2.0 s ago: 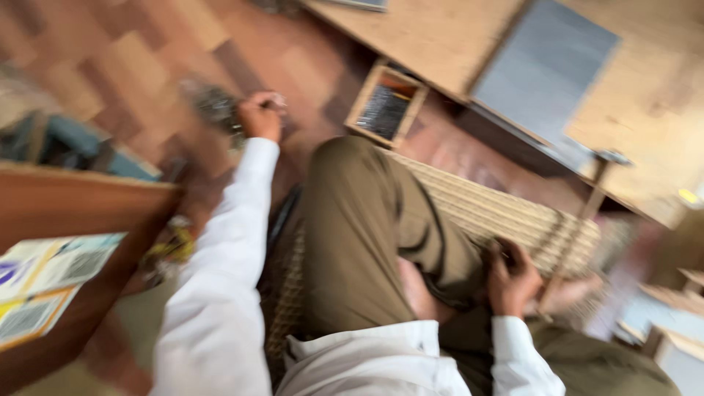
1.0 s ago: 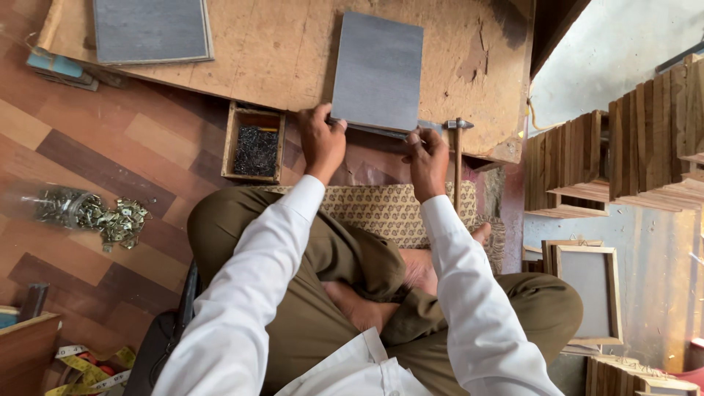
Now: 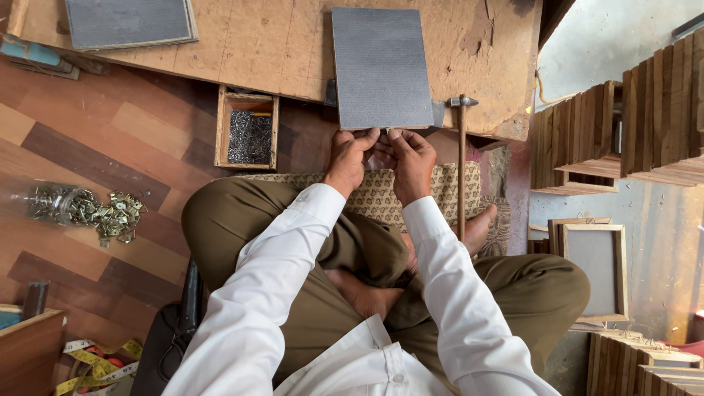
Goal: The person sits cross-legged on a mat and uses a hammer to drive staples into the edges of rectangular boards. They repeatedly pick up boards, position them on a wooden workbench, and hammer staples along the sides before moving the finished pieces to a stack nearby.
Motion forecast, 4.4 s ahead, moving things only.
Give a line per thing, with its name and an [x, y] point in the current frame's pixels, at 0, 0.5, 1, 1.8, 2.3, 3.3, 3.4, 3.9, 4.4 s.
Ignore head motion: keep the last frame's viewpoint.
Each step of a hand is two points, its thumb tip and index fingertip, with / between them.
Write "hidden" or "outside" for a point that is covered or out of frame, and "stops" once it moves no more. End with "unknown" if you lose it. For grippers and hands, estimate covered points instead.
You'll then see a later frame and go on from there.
wooden-handled hammer: [462, 165] [462, 165] [462, 165] [462, 165] [462, 165] [449, 185] [438, 185] [462, 180] [462, 176]
wooden frame with grey backing: [382, 68] [382, 69] [384, 72] [386, 73] [390, 70] [400, 54] stops
small metal hanger clip: [388, 130] [389, 130] [387, 133] [389, 136] [411, 117] stops
left hand: [376, 128]/[376, 125] [375, 127]/[375, 122] [378, 131]/[380, 131] [381, 134]/[382, 134] [380, 130]/[382, 129] [260, 155]/[266, 149] [261, 152]/[266, 148] [269, 148]/[269, 145] [382, 98]/[382, 101]
right hand: [395, 131]/[390, 133] [394, 130]/[391, 133] [397, 132]/[393, 133] [396, 133]/[391, 134] [408, 142]/[403, 141] [436, 239]/[446, 223] [430, 240]/[438, 223] [446, 231]/[454, 217] [443, 226]/[451, 214]

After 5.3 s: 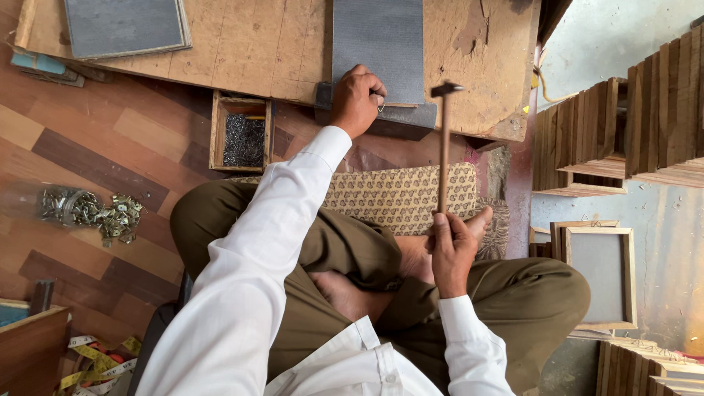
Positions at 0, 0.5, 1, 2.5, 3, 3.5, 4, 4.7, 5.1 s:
wooden-handled hammer: [443, 160] [414, 148] [414, 128] [477, 189] [476, 214] [456, 200] [421, 174] stops
wooden frame with grey backing: [378, 48] [377, 43] [375, 47] [388, 38] [378, 56] [455, 65] [387, 76] [365, 59] [365, 59]
left hand: [380, 97]/[381, 97] [377, 94]/[378, 93] [362, 81]/[370, 78] [393, 45]/[394, 54] [374, 120]/[379, 120] [379, 27]/[376, 31] [282, 78]/[279, 80] [239, 151]/[249, 147] [258, 120]/[263, 116]
right hand: [439, 215]/[433, 214] [430, 203]/[438, 197] [430, 199]/[437, 191] [456, 211]/[467, 199] [428, 234]/[427, 224] [467, 184]/[471, 159] [449, 139]/[440, 133] [406, 138]/[413, 118] [378, 155]/[391, 131]

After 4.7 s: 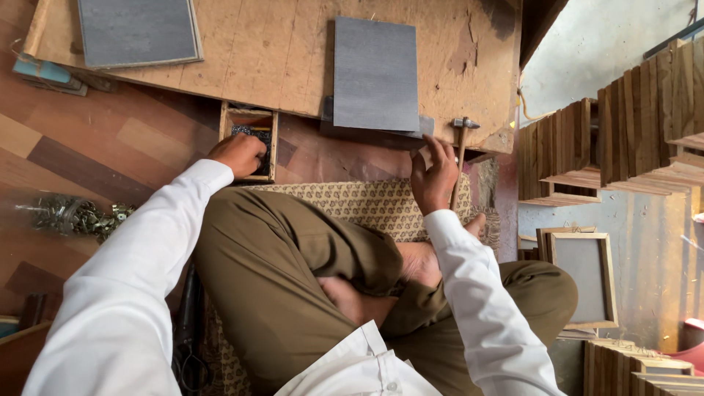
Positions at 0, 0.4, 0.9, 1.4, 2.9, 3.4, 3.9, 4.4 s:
wooden-handled hammer: [460, 171] [460, 171] [505, 209] [505, 186] [457, 141] [441, 147] [443, 146] [459, 181]
left hand: [255, 158]/[264, 154] [279, 128]/[283, 124] [384, 113]/[387, 115] [388, 113]/[389, 114] [377, 109]/[382, 104] [372, 106]/[380, 93] [375, 104]/[379, 90] [357, 107]/[340, 91]
right hand: [417, 146]/[424, 128] [392, 162]/[403, 140] [452, 254]/[466, 229] [462, 230]/[443, 228] [453, 222]/[460, 207] [444, 214]/[458, 202] [438, 215]/[446, 204] [451, 225]/[440, 222]

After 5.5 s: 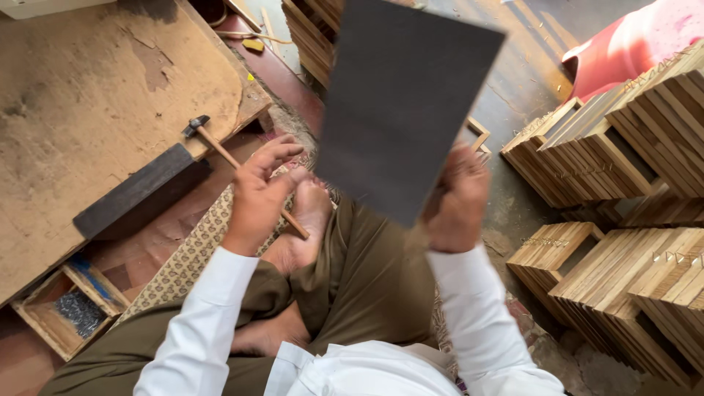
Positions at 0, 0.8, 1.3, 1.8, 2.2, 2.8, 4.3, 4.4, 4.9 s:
wooden frame with grey backing: [405, 110] [430, 120] [422, 125] [421, 109] stops
open wooden frame: hidden hidden hidden outside outside [115, 110] [61, 137] [55, 141] [83, 159]
left hand: [294, 172]/[292, 147] [262, 274]/[248, 264] [255, 272]/[251, 275] [267, 262]/[261, 251] [271, 244]/[271, 236] [210, 235]/[207, 228] outside outside outside
right hand: [456, 143]/[430, 149] [417, 162]/[425, 152] [388, 160]/[396, 148] outside outside [171, 135]/[140, 135] [116, 147]/[105, 148] [111, 149]/[97, 150] [150, 131]/[154, 115]

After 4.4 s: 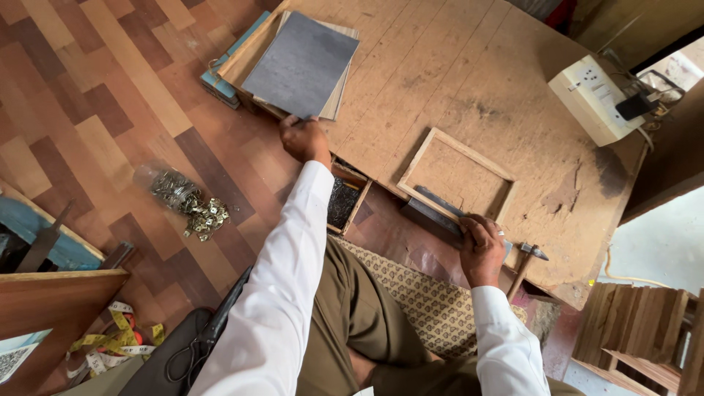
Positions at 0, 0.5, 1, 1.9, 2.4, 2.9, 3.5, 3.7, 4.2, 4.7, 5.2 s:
wooden-handled hammer: [519, 275] [519, 275] [519, 275] [519, 275] [519, 275] [519, 275] [519, 275] [519, 275] [519, 275] [518, 293] [468, 306]
open wooden frame: [456, 181] [447, 203] [425, 225] [428, 223] [425, 223] [423, 223] hidden hidden hidden hidden hidden
grey backing panel: [300, 65] [451, 154] [458, 200] [462, 196] [465, 208] [459, 207] [466, 218] [458, 213] [453, 196] [445, 192] [443, 188]
left hand: [310, 115]/[297, 114] [370, 163]/[371, 150] [386, 190]/[387, 175] [387, 199]/[390, 188] [367, 199]/[365, 190] [318, 222]/[332, 218] [346, 200]/[343, 197] [365, 202]/[363, 201] [466, 237]/[469, 237] [465, 242]/[466, 242] [461, 239]/[463, 241]
right hand: [467, 226]/[464, 219] [500, 260]/[508, 248] [476, 257]/[487, 244] [480, 253]/[480, 246] [481, 254]/[479, 246] [478, 252]/[475, 247] [479, 257]/[478, 248] [510, 248]/[503, 250] [477, 260]/[478, 248] [500, 306]/[510, 310] [444, 349]/[439, 349]

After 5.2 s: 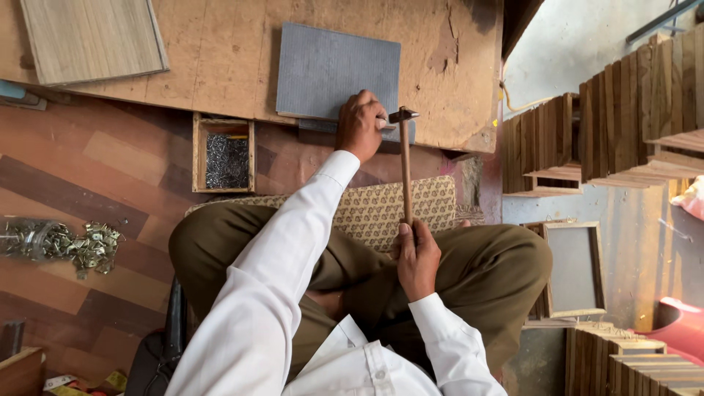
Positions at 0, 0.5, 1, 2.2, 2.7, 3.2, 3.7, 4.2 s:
wooden-handled hammer: [406, 176] [422, 160] [427, 152] [400, 171] [378, 168] [366, 168] stops
grey backing panel: [338, 74] [338, 74] [339, 76] [339, 74] [361, 77] [364, 77] stops
left hand: [380, 121]/[381, 121] [380, 119]/[381, 120] [367, 113]/[368, 114] [359, 122]/[365, 114] [310, 117]/[313, 106] [308, 121]/[321, 108] [228, 169]/[239, 161] [228, 172]/[245, 163]
right hand: [403, 224]/[400, 226] [412, 219]/[420, 208] [416, 214]/[420, 201] [400, 215]/[402, 220] [384, 213]/[389, 209] [373, 212]/[380, 204] stops

